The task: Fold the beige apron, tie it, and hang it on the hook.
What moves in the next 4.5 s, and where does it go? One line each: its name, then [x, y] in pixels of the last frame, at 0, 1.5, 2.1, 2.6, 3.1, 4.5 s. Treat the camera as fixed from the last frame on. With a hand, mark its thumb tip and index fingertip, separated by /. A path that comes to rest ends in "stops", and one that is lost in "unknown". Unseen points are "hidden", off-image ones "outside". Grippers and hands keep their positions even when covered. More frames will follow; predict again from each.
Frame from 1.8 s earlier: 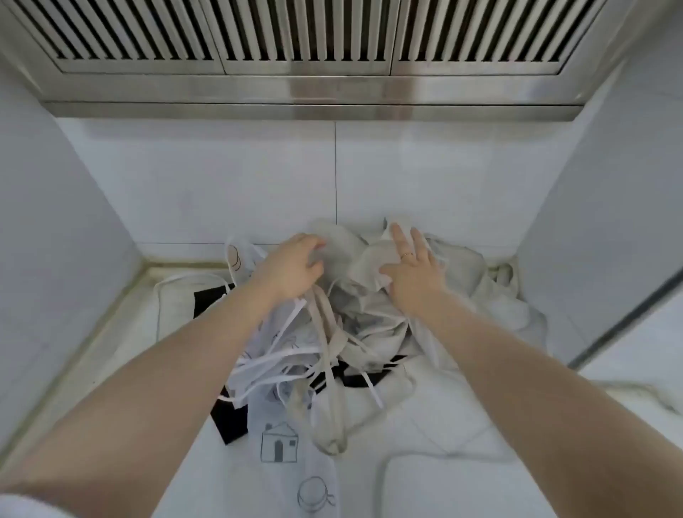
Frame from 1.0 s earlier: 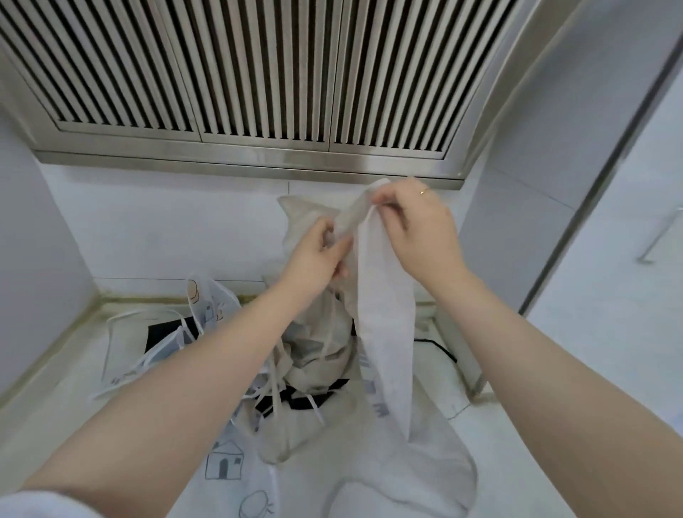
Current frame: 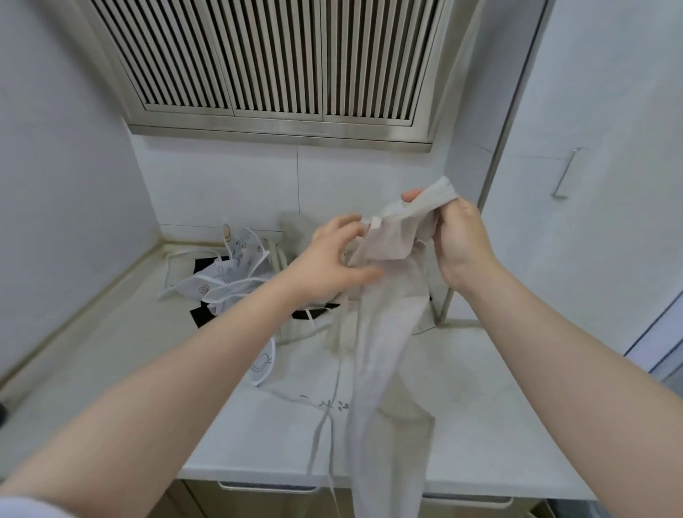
beige apron with utensil print: [390, 342] [292, 410] [301, 307] [309, 309] [312, 343] [310, 343]
left hand: [382, 269]/[379, 232] [281, 304]/[271, 298] [266, 215]/[260, 216] [294, 286]/[291, 284] [292, 299]/[297, 278] [247, 424]/[284, 403]
right hand: [427, 198]/[404, 203] [358, 355]/[361, 352] [366, 225]/[365, 224] [310, 275]/[311, 257] [358, 323]/[368, 305] [360, 457]/[349, 449]

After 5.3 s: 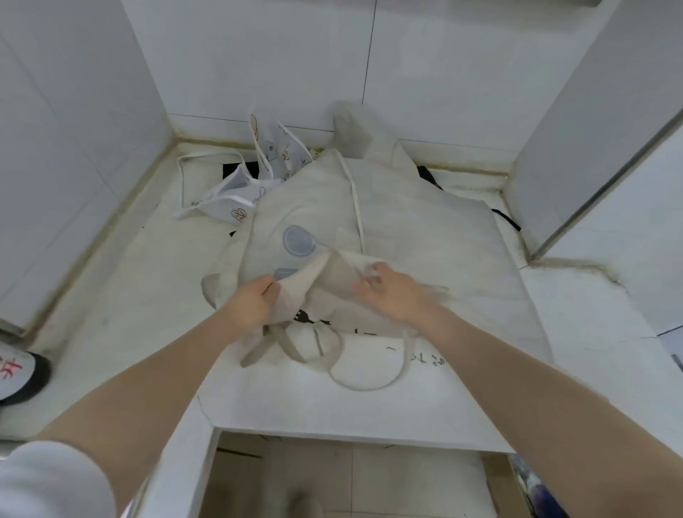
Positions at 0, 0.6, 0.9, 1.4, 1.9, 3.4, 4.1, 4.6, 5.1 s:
beige apron with utensil print: [368, 251] [364, 264] [360, 268] [358, 265] [351, 276] [363, 268] [368, 280] [362, 286] [354, 299]
left hand: [276, 280]/[275, 295] [328, 312]/[345, 289] [333, 316]/[328, 317] [304, 283]/[310, 265] [350, 357]/[342, 312] [404, 322]/[385, 304] [428, 349]/[382, 306] [340, 289]/[339, 274] [334, 261]/[328, 262]
right hand: [351, 281]/[368, 271] [353, 346]/[363, 344] [383, 279]/[390, 276] [387, 314]/[392, 293] [406, 300]/[400, 299] [530, 317]/[520, 332] [528, 322]/[527, 322] [452, 283]/[450, 263] [346, 215]/[353, 209]

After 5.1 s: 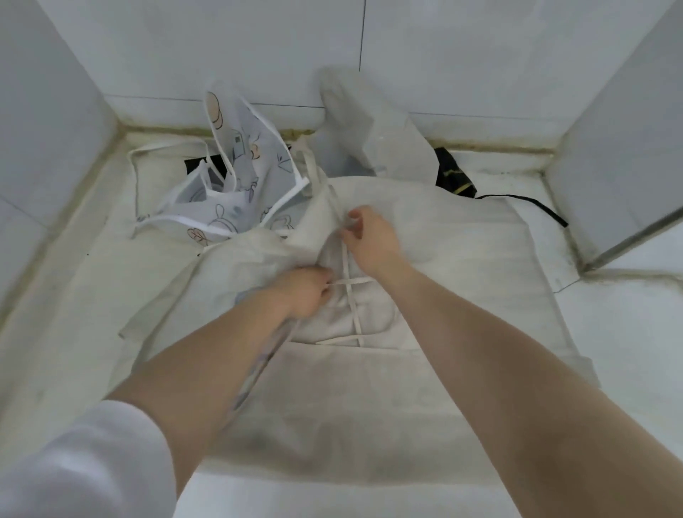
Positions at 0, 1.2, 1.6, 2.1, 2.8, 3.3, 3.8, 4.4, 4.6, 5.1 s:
beige apron with utensil print: [357, 336] [362, 357] [367, 380] [349, 380] [345, 374] [337, 381] [369, 380] [402, 367] [405, 368] [390, 379]
left hand: [331, 288]/[324, 286] [296, 280]/[290, 268] [288, 351]/[292, 332] [269, 247]/[248, 256] [228, 251]/[235, 230] [384, 330]/[368, 285] [420, 340]/[399, 280] [486, 340]/[483, 302] [497, 348]/[469, 300] [443, 350]/[435, 323]
right hand: [342, 229]/[352, 217] [467, 261]/[450, 252] [396, 341]/[430, 339] [375, 277]/[376, 271] [403, 269]/[408, 271] [458, 296]/[461, 292] [540, 279]/[551, 262] [562, 291]/[572, 307] [577, 299]/[575, 304] [465, 328]/[459, 312]

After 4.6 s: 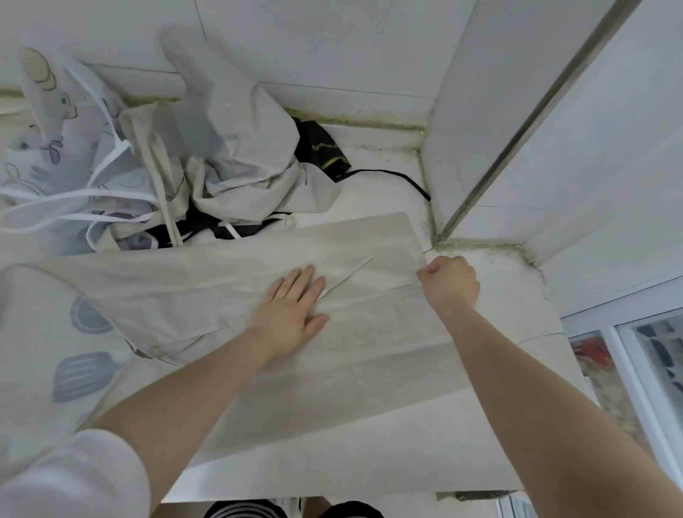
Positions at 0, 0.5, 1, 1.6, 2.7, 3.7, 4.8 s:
beige apron with utensil print: [251, 336] [236, 348] [226, 346] [210, 353] [217, 344] [201, 347] [219, 344]
left hand: [329, 313]/[323, 270] [287, 317]/[289, 293] [135, 352]/[144, 331] [125, 344]/[138, 339] [176, 310]/[152, 313] [117, 246]/[138, 265] [105, 237]/[106, 231]
right hand: [426, 268]/[427, 273] [317, 297]/[317, 283] [238, 333]/[213, 312] [200, 346]/[199, 331] [187, 269]/[178, 253] [150, 294]/[154, 310] [164, 333]/[171, 315]

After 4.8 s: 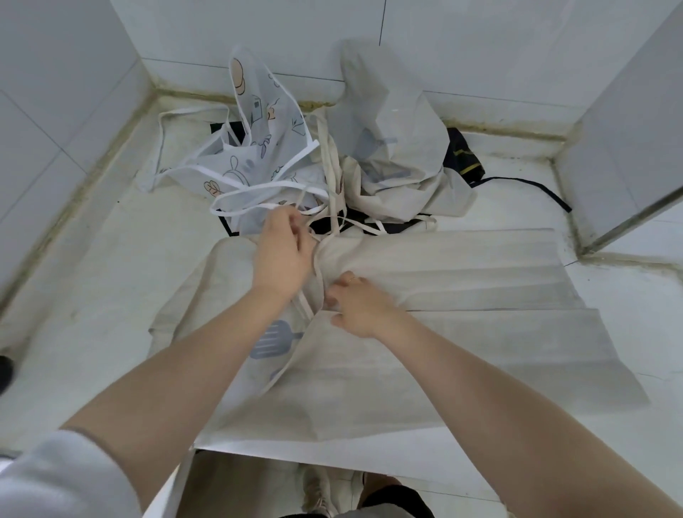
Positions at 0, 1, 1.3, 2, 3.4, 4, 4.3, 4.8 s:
beige apron with utensil print: [384, 331] [380, 324] [388, 313] [377, 311] [390, 309] [371, 306] stops
left hand: [302, 224]/[300, 219] [294, 323]/[309, 301] [289, 341]/[287, 320] [172, 246]/[174, 265] [227, 261]/[236, 256] [253, 310]/[260, 290] [291, 339]/[280, 286] [337, 318]/[323, 331]
right hand: [330, 316]/[328, 300] [380, 329]/[391, 294] [389, 314]/[380, 273] [311, 321]/[333, 286] [281, 308]/[289, 308] [292, 340]/[293, 285] [343, 333]/[367, 280] [343, 352]/[346, 304]

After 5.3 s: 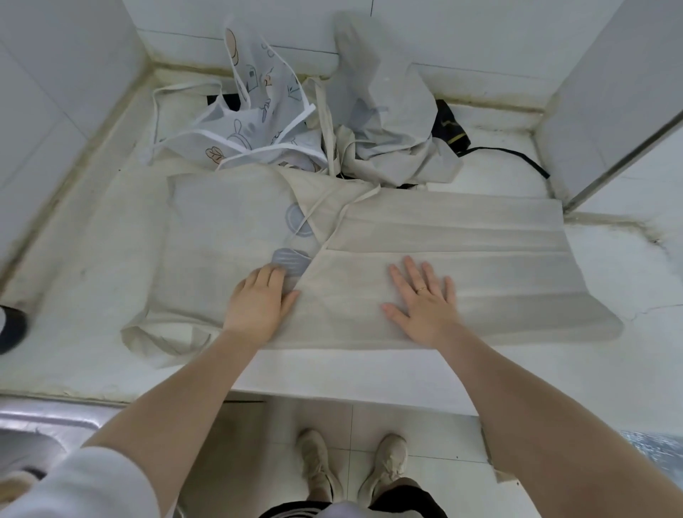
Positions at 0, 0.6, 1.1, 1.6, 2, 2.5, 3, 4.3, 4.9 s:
beige apron with utensil print: [368, 262] [375, 266] [379, 263] [367, 267] [376, 268] [395, 253] [385, 250] [377, 251] [392, 259]
left hand: [297, 292]/[278, 288] [284, 343]/[280, 320] [306, 300]/[296, 295] [354, 301]/[357, 284] [420, 356]/[389, 310] [331, 285]/[328, 273] [318, 259]/[295, 263] [398, 293]/[384, 259] [476, 295]/[450, 254]
right hand: [383, 302]/[392, 265] [346, 312]/[341, 276] [350, 309]/[361, 270] [429, 347]/[433, 316] [447, 340]/[442, 333] [447, 274]/[448, 280] [377, 259]/[382, 255] [475, 275]/[479, 281] [514, 278]/[513, 252]

